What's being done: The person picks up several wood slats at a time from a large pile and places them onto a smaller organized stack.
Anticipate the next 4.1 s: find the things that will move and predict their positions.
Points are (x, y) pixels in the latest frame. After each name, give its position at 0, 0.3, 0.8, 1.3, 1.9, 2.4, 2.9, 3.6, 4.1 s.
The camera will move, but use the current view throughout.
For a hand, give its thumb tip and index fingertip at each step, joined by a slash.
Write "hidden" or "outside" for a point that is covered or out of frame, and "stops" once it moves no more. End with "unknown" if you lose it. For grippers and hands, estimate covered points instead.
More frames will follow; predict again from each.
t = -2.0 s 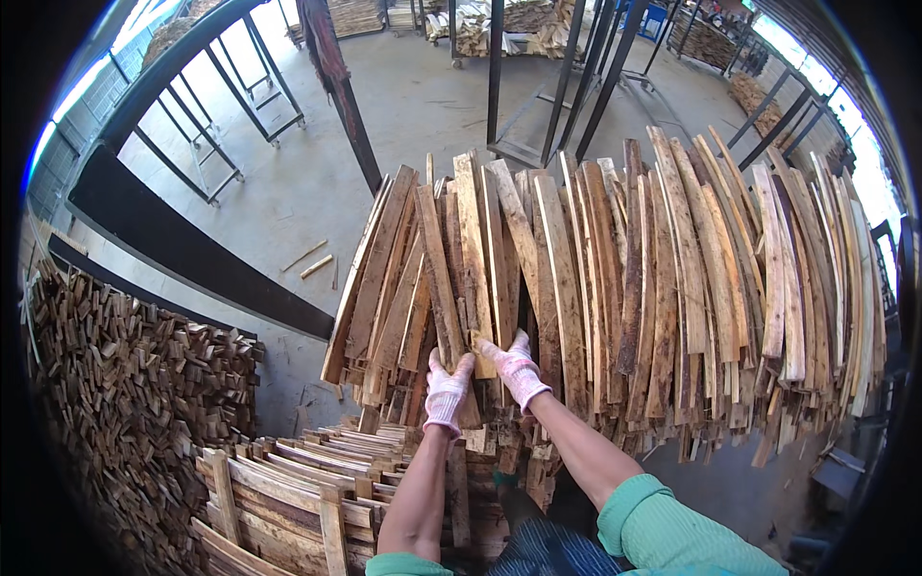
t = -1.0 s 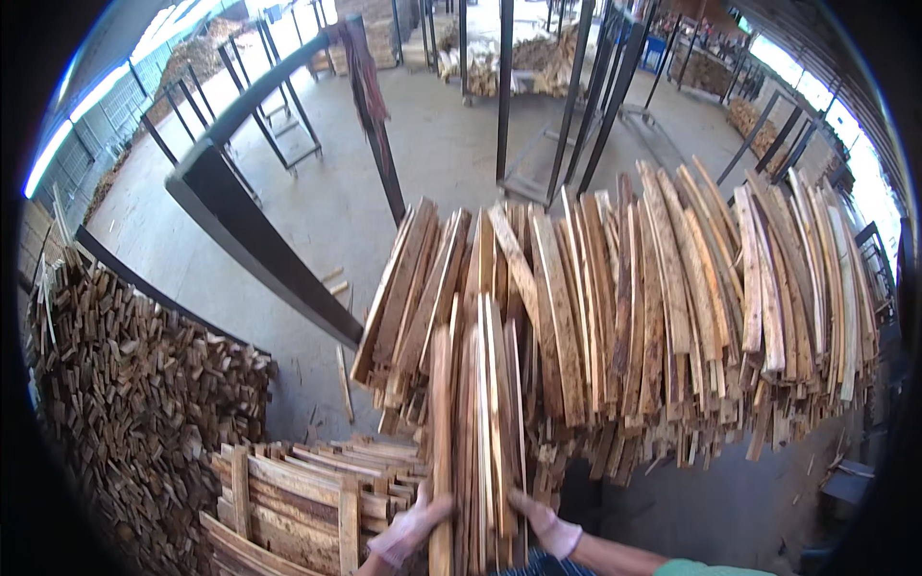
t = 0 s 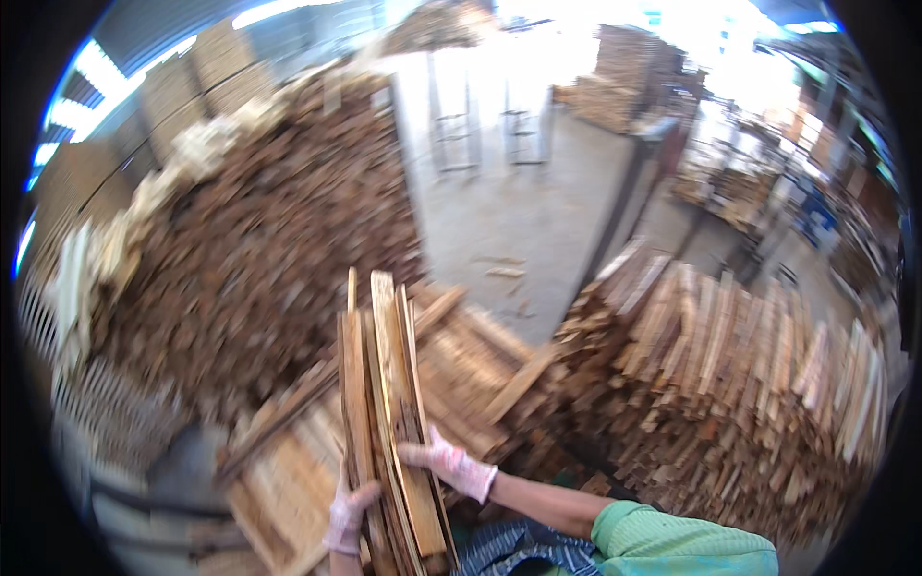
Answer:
bundle of wood slats: (386, 425) (291, 477) (353, 450) (386, 419) (360, 436) (306, 467) (298, 487) (290, 498) (448, 359)
left hand: (379, 488)/(354, 450) (300, 504)/(262, 483) (301, 519)/(266, 506) (456, 383)/(433, 366) (435, 387)/(388, 362) (258, 545)/(233, 521) (329, 505)/(278, 503) (307, 524)/(274, 520) (470, 370)/(439, 371)
right hand: (399, 451)/(403, 423) (295, 486)/(315, 460) (421, 413)/(433, 366) (479, 365)/(485, 328) (442, 375)/(452, 354) (384, 408)/(380, 372) (367, 449)/(343, 421) (433, 381)/(433, 357) (430, 356)/(444, 317)

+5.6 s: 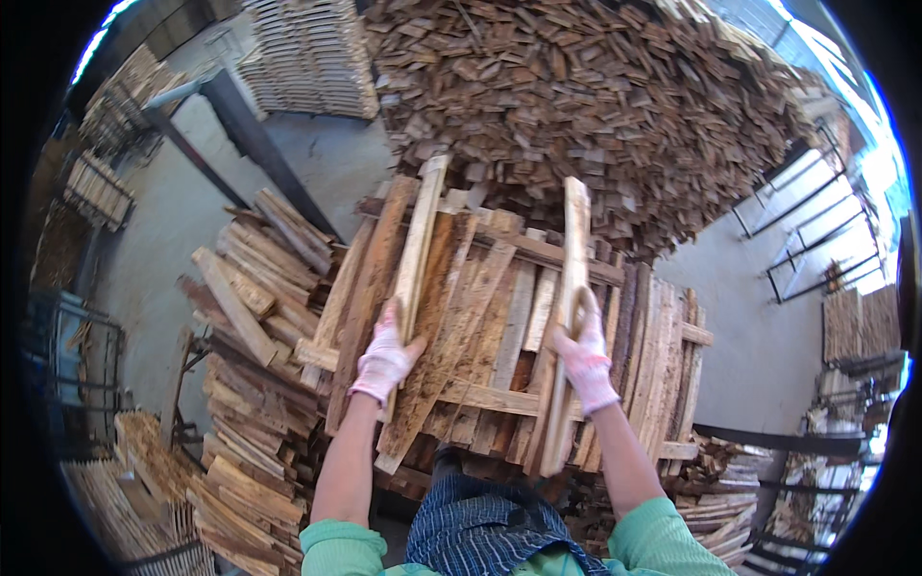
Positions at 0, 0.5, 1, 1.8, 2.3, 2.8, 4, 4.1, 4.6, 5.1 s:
bundle of wood slats: (439, 317) (474, 325) (504, 333) (493, 339) (479, 312) (498, 317) (649, 380) (678, 392) stops
left hand: (415, 344)/(389, 300) (493, 365)/(452, 314) (397, 353)/(383, 297) (479, 397)/(485, 362) (450, 306)/(423, 277) (496, 335)/(459, 299) (646, 391)/(636, 362) (682, 403)/(672, 376) (661, 449)/(675, 423) (641, 482)/(660, 447)
right hand: (557, 330)/(583, 288) (667, 388)/(685, 372) (572, 358)/(591, 324) (638, 351)/(679, 322) (503, 326)/(534, 298) (502, 318)/(546, 295) (658, 394)/(690, 376) (689, 403)/(718, 386) (683, 399)/(703, 381) (690, 395)/(696, 378)

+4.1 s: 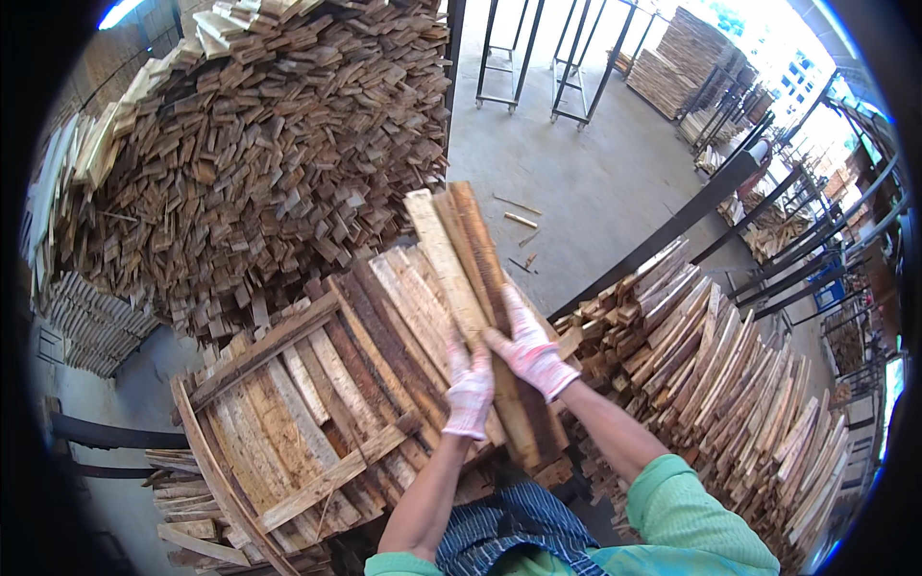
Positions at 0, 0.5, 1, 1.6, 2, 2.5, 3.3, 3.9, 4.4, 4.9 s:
bundle of wood slats: (483, 324) (503, 312) (501, 315) (493, 319) stops
curved reddish wood slat: (219, 482) (219, 482) (219, 482) (219, 482) (219, 482) (219, 482) (219, 482) (219, 482) (219, 482) (214, 460)
pair of light wood slats: hidden hidden hidden hidden (643, 288) (671, 351) (609, 352) (581, 293) (499, 265) (411, 347)
left hand: (479, 340)/(453, 324) (531, 373)/(514, 347) (550, 409)/(530, 371) (554, 414)/(570, 388) (549, 414)/(571, 391) (582, 416)/(581, 382) (633, 367)/(616, 357) (559, 315)/(530, 294) (477, 331)/(451, 320) (239, 484)/(215, 491)
right hand: (487, 333)/(507, 285) (515, 310)/(521, 276) (519, 300)/(511, 281) (634, 290)/(643, 280) (641, 305)/(646, 304) (672, 360)/(679, 353) (618, 394)/(633, 367) (587, 322)/(591, 304) (562, 333)/(556, 300) (465, 371)/(455, 334)

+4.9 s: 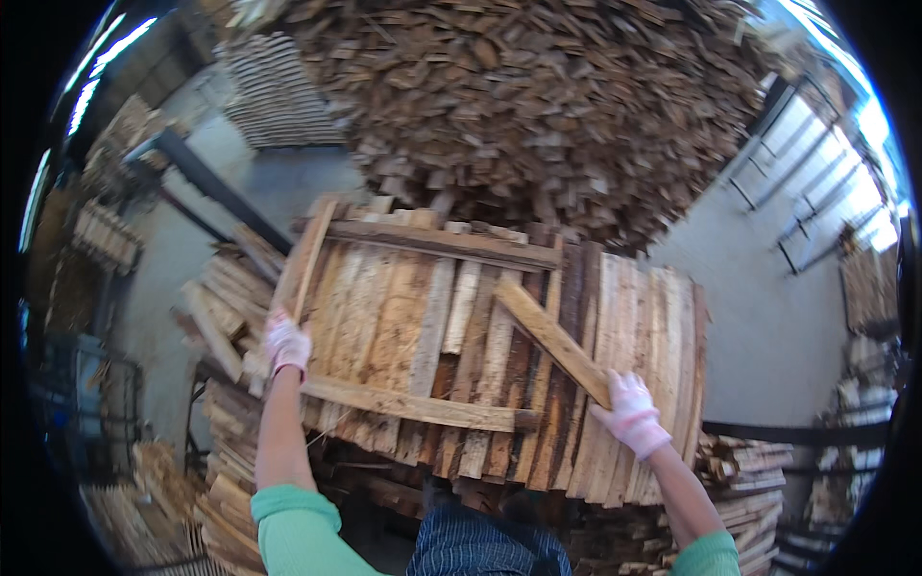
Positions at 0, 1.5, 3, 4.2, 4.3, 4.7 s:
curved reddish wood slat: (295, 288) (490, 419) (450, 488) (526, 494) (522, 490) (498, 525)
pair of light wood slats: (565, 350) (616, 288) stops
dark bark-covered wood slat: hidden (729, 473) (588, 410) (562, 397) (562, 415) (590, 448)
left hand: (299, 325)/(270, 312) (467, 411)/(488, 415) (443, 485)/(456, 463) (536, 492)/(542, 481) (540, 484)/(543, 472) (507, 524)/(510, 518)
right hand: (594, 411)/(612, 373) (713, 460)/(710, 466) (689, 487)/(688, 468) (614, 459)/(612, 429) (626, 470)/(618, 447) (607, 470)/(579, 457)

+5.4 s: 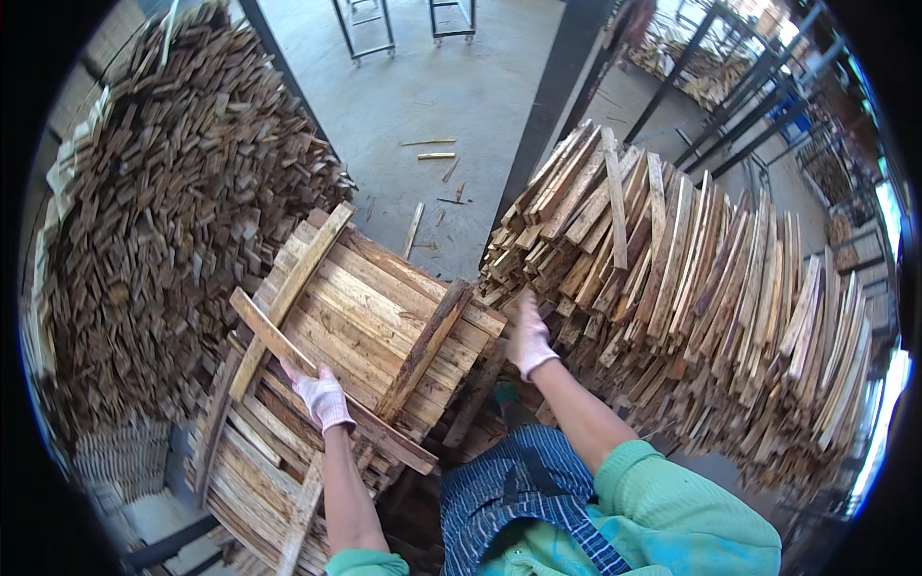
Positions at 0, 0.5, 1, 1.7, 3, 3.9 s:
bundle of wide wood slats: hidden hidden hidden hidden (829, 354) (855, 392)
left hand: (332, 353)/(286, 348) (448, 253)/(436, 236) (446, 259)/(435, 250) (449, 267)/(441, 266) (433, 248)/(441, 241) (829, 401)/(810, 377)
right hand: (536, 292)/(524, 289) (502, 300)/(499, 282) (504, 305)/(496, 292) (451, 266)/(448, 274) (782, 408)/(796, 400) (810, 414)/(816, 432)

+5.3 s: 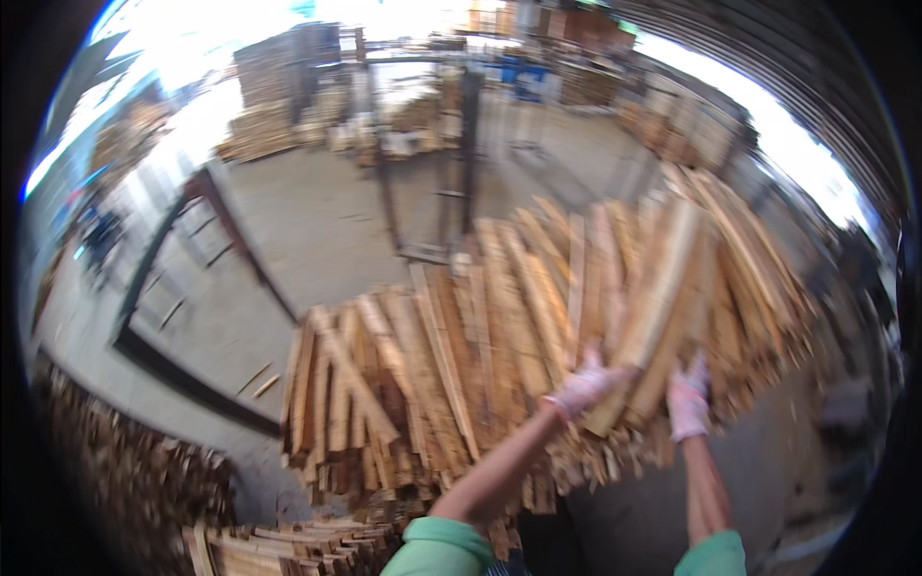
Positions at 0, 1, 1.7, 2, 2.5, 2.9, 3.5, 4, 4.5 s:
bundle of wide wood slats: (655, 310) (568, 451) (483, 469) (419, 501) (373, 518) outside hidden outside hidden
left hand: (651, 374)/(617, 351) (504, 479)/(519, 481) (439, 503)/(447, 499) (388, 541)/(390, 527) (371, 564)/(372, 545) outside unknown
right hand: (690, 371)/(716, 358) (619, 480)/(607, 465) (530, 489)/(527, 472) (474, 500)/(459, 497) (444, 489)/(427, 493) (382, 558)/(373, 557) outside outside unknown

